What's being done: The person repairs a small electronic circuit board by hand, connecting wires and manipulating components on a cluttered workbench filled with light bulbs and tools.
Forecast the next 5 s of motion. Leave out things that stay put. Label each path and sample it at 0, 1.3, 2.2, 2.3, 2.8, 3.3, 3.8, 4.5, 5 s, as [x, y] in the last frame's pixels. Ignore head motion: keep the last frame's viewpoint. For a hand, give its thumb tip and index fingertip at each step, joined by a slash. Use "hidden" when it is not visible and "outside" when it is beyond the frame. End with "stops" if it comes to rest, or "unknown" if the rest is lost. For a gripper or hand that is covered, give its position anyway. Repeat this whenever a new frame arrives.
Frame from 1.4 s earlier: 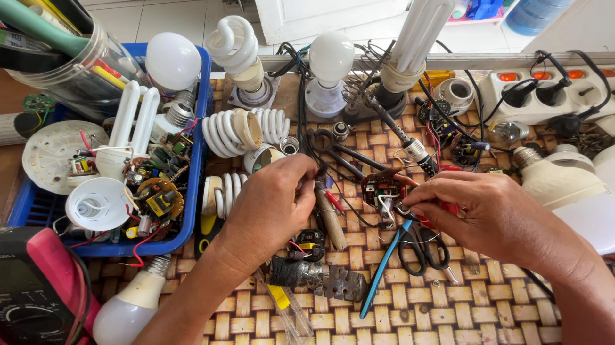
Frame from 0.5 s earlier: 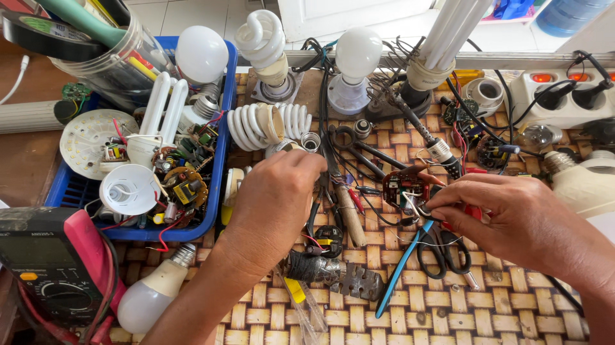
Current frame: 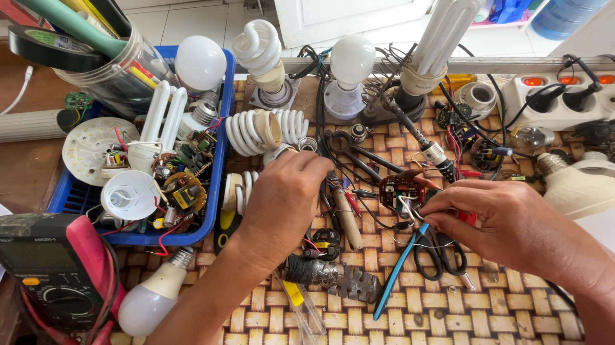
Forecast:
small round brown circuit board with wires: [403, 193] [399, 193] [388, 198] [388, 197] [388, 199] [388, 199] [388, 199] [397, 209] [398, 205]
black test probe with lead: [326, 187] [336, 167] [337, 170] [336, 169] [328, 156] [333, 161] [336, 162] stops
left hand: [309, 186]/[330, 170] [348, 162]/[356, 153] [350, 167]/[361, 160] [348, 166]/[358, 160] [336, 153]/[343, 145] [344, 162]/[351, 153] [348, 162]/[356, 155] [348, 167]/[356, 159] [346, 161]/[352, 154]
right hand: [429, 221]/[428, 216] [418, 232]/[409, 228] [445, 233]/[424, 210] [449, 228]/[429, 208] [421, 153]/[409, 146] [436, 169]/[425, 163] [431, 207]/[418, 192] [421, 206]/[421, 222] [432, 209]/[422, 192]

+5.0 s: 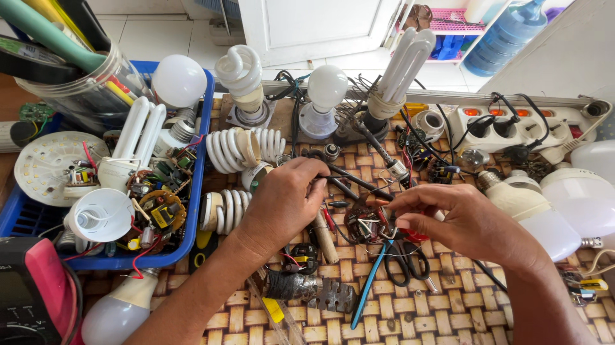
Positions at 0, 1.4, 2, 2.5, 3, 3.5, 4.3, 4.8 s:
black power plug with cord: [515, 153] [515, 153] [523, 149] [567, 121] [543, 125] [534, 123] [532, 123] [536, 128]
left hand: [322, 181]/[327, 174] [376, 187]/[378, 182] [485, 162]/[480, 160] [490, 166]/[483, 165] [498, 165]/[491, 165] [506, 164]/[498, 163] [491, 160]/[485, 158] [404, 181]/[402, 176]
right hand: [399, 223]/[390, 208] [486, 193]/[483, 182] [554, 136]/[557, 158] [600, 107]/[596, 108] [575, 111]/[575, 104] [552, 113]/[556, 113] [534, 124]/[539, 129] [518, 134]/[525, 136]

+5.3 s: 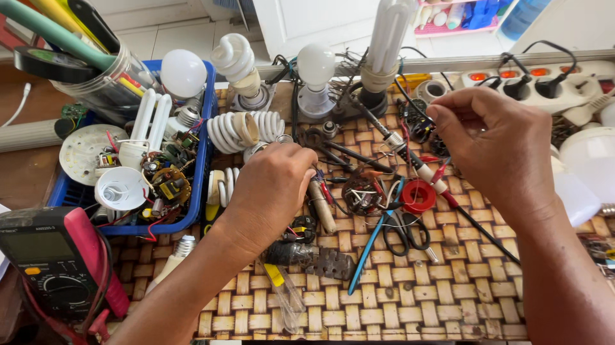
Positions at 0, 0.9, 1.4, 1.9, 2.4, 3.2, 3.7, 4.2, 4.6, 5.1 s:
left hand: [309, 177]/[306, 173] [302, 162]/[299, 148] [297, 180]/[301, 191] [284, 200]/[289, 191] [327, 168]/[334, 162] [333, 162]/[336, 150] [337, 152]/[339, 146] stops
right hand: [433, 108]/[436, 104] [427, 126]/[430, 120] [408, 146]/[411, 143] [415, 143]/[417, 143] [415, 142]/[417, 142] [425, 141]/[425, 137] [402, 200]/[399, 195] [383, 188]/[383, 185] [378, 173]/[372, 167] [379, 180]/[373, 172]

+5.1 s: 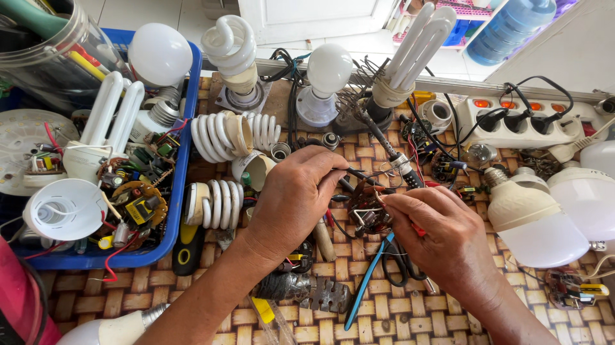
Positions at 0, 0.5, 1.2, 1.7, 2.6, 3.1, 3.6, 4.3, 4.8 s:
black test probe with lead: [354, 172] [351, 173] [352, 174] [352, 174] [355, 173] [353, 173] [336, 172] stops
left hand: [343, 171]/[346, 168] [343, 174]/[345, 170] [343, 173]/[344, 172] [343, 175]/[344, 173] [341, 175]/[344, 171] [341, 175]/[345, 173] [333, 182]/[332, 169] [324, 180]/[327, 172] [324, 177]/[328, 173]
right hand: [391, 208]/[385, 200] [388, 204]/[382, 196] [389, 204]/[381, 196] [388, 205]/[381, 197] [392, 204]/[384, 196] [392, 204]/[384, 196] [391, 212]/[386, 204] [396, 234]/[395, 222] [404, 233]/[402, 218]

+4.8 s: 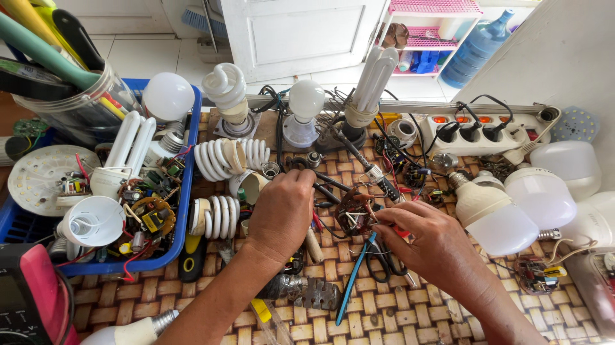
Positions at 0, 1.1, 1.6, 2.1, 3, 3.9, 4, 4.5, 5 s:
small round brown circuit board with wires: [355, 213] [350, 216] [350, 216] [351, 216] [353, 216] [347, 216] [345, 219] [341, 222] [334, 223]
black power plug with cord: [493, 133] [493, 133] [496, 131] [490, 131] [481, 158] stops
left hand: [308, 190]/[312, 186] [358, 178]/[358, 173] [452, 161]/[446, 158] [466, 161]/[456, 159] [371, 217]/[370, 213] [345, 222]/[349, 213] [346, 217]/[348, 213] [339, 207]/[344, 203] [330, 200]/[334, 201]
right hand: [377, 230]/[375, 217] [455, 185]/[449, 180] [524, 132]/[517, 146] [500, 125]/[502, 137] [432, 213]/[437, 202] [376, 229]/[376, 218] [377, 228]/[375, 217] [388, 222]/[386, 214] [368, 233]/[375, 221]

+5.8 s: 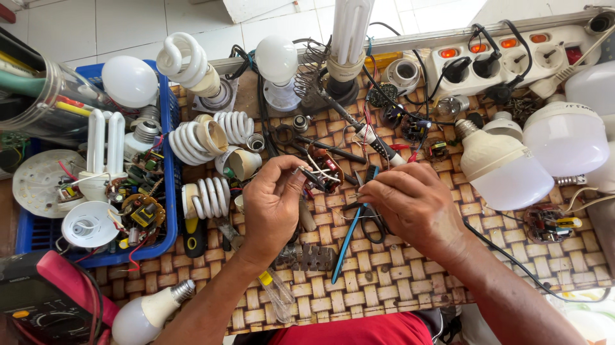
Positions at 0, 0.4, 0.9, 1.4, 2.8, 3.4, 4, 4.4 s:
small round brown circuit board with wires: [322, 172] [331, 185] [328, 198] [331, 194] [324, 198] [320, 198] [320, 184] [314, 174]
left hand: [300, 168]/[303, 167] [324, 182]/[329, 178] [322, 184]/[334, 182] [320, 183]/[332, 180] [314, 180]/[324, 176] [310, 182]/[324, 178] [318, 179]/[323, 174] [317, 180]/[320, 175]
right hand: [363, 193]/[363, 191] [364, 177]/[360, 171] [341, 175]/[341, 173] [348, 168]/[347, 165] [343, 174]/[341, 170] [344, 169]/[340, 163] [325, 205]/[331, 185] [332, 184]/[330, 176]

